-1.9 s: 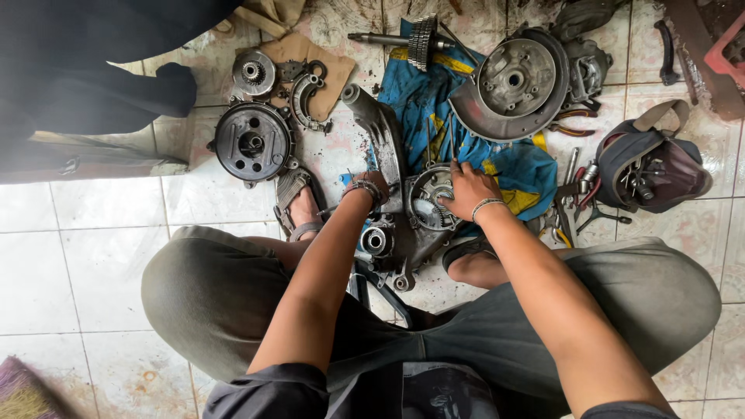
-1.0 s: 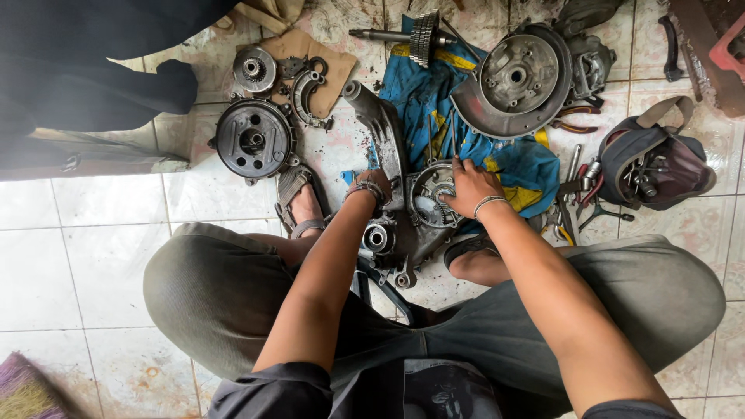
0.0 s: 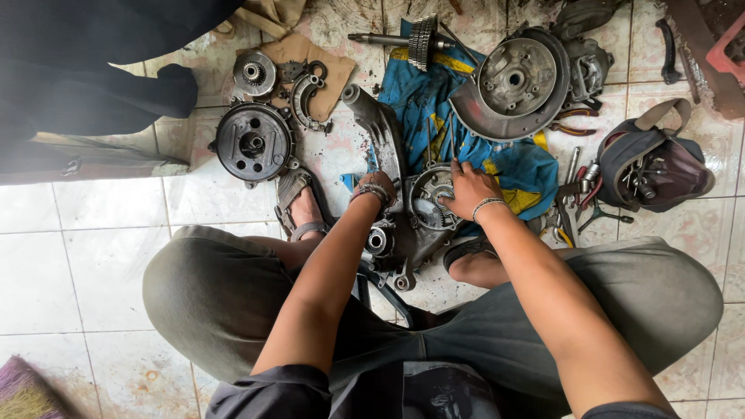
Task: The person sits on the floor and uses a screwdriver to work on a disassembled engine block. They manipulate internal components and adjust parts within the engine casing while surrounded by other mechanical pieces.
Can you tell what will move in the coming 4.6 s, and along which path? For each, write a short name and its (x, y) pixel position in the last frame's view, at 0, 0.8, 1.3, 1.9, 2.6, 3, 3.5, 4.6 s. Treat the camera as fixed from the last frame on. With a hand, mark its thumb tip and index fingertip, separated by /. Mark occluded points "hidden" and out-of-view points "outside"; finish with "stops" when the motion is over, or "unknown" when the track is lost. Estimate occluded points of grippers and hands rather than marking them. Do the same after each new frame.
left hand: (394, 192)/(385, 196) (393, 191)/(387, 194) (387, 196)/(383, 199) (387, 193)/(381, 195) (379, 201)/(372, 199) (388, 197)/(381, 198) (376, 200)/(371, 198) (374, 202)/(370, 196)

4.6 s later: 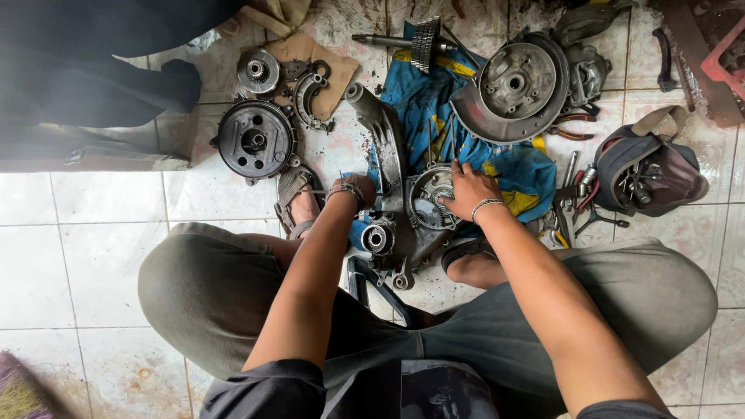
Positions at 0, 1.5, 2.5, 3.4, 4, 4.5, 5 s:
metal screwdriver: (318, 192) (321, 191) (320, 185) (337, 182) (348, 172) (343, 193) (341, 180)
left hand: (372, 201)/(368, 195) (374, 177)/(360, 181) (365, 177)/(351, 167) (395, 186)/(388, 187) stops

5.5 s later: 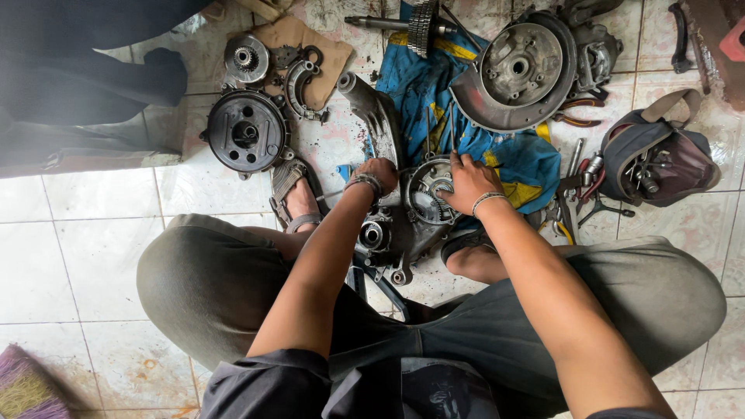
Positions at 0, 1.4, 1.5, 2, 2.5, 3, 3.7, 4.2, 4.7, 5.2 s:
metal screwdriver: (334, 194) (347, 167) (346, 168) (343, 171) (358, 161) (365, 159) (378, 156) (376, 155) (363, 167) (357, 173)
left hand: (397, 172)/(392, 177) (399, 174)/(391, 173) (400, 176)/(392, 177) (392, 188)/(387, 185) (407, 196)/(398, 196) (415, 190)/(405, 193) (418, 187)/(408, 188) (418, 183)/(406, 186) (413, 187)/(404, 192) (409, 186)/(400, 190)

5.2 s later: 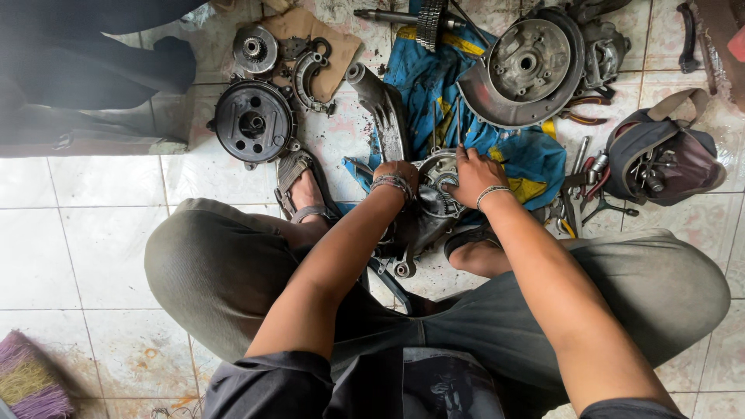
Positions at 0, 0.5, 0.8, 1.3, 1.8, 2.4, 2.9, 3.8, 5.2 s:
metal screwdriver: (362, 166) (363, 154) (350, 164) (352, 162) (351, 155) (370, 151) (340, 172) (411, 170) (408, 175)
left hand: (414, 180)/(404, 184) (415, 178)/(407, 182) (402, 163)/(399, 171) (406, 161)/(402, 171) (403, 158)/(399, 164) (420, 183)/(412, 184) (408, 174)/(400, 170) (355, 144)/(355, 136) (351, 176)/(345, 180)
right hand: (444, 188)/(462, 148) (443, 188)/(462, 149) (445, 188)/(463, 148) (444, 185)/(462, 147) (445, 185)/(463, 148) (444, 186)/(462, 147) (447, 184)/(462, 146) (430, 178)/(425, 169) (429, 169)/(434, 176)

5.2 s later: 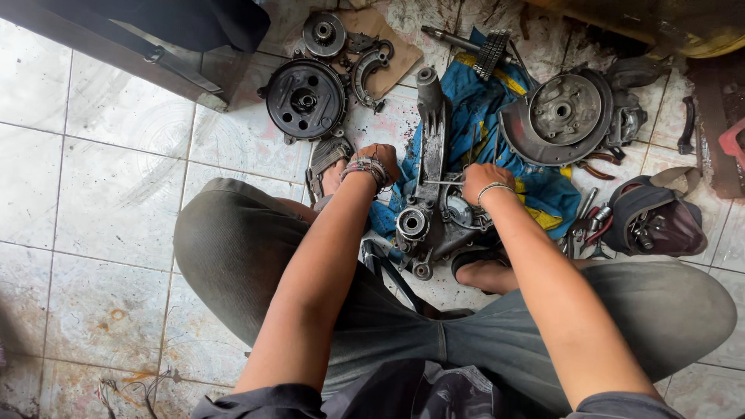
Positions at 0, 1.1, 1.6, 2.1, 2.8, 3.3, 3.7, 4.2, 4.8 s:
metal screwdriver: (447, 183) (441, 161) (420, 165) (421, 158) (434, 173) (436, 182) (454, 145) (442, 127) (438, 134)
right hand: (469, 181)/(470, 190) (457, 152)/(459, 158) (434, 165)/(437, 169) (429, 158)/(432, 164) (445, 170)/(448, 175) (452, 176)/(453, 185) (462, 144)/(464, 153) (446, 138)/(450, 147) (448, 144)/(447, 137)

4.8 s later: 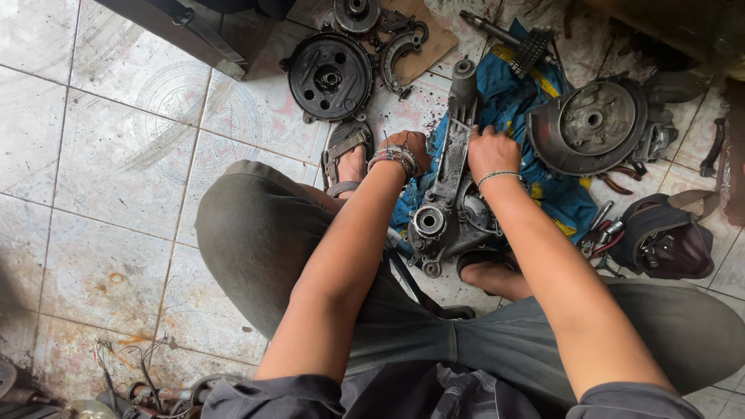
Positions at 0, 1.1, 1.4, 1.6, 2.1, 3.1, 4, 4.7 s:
metal screwdriver: (467, 127) (459, 177) (467, 160) (470, 154) (477, 169) (482, 139) (467, 160) (463, 157)
right hand: (477, 139)/(476, 131) (471, 180)/(471, 184) (469, 156)/(473, 160) (464, 150)/(469, 156) (485, 163)/(480, 164) (461, 155)/(466, 158) (462, 158)/(468, 161) (461, 154)/(467, 154)

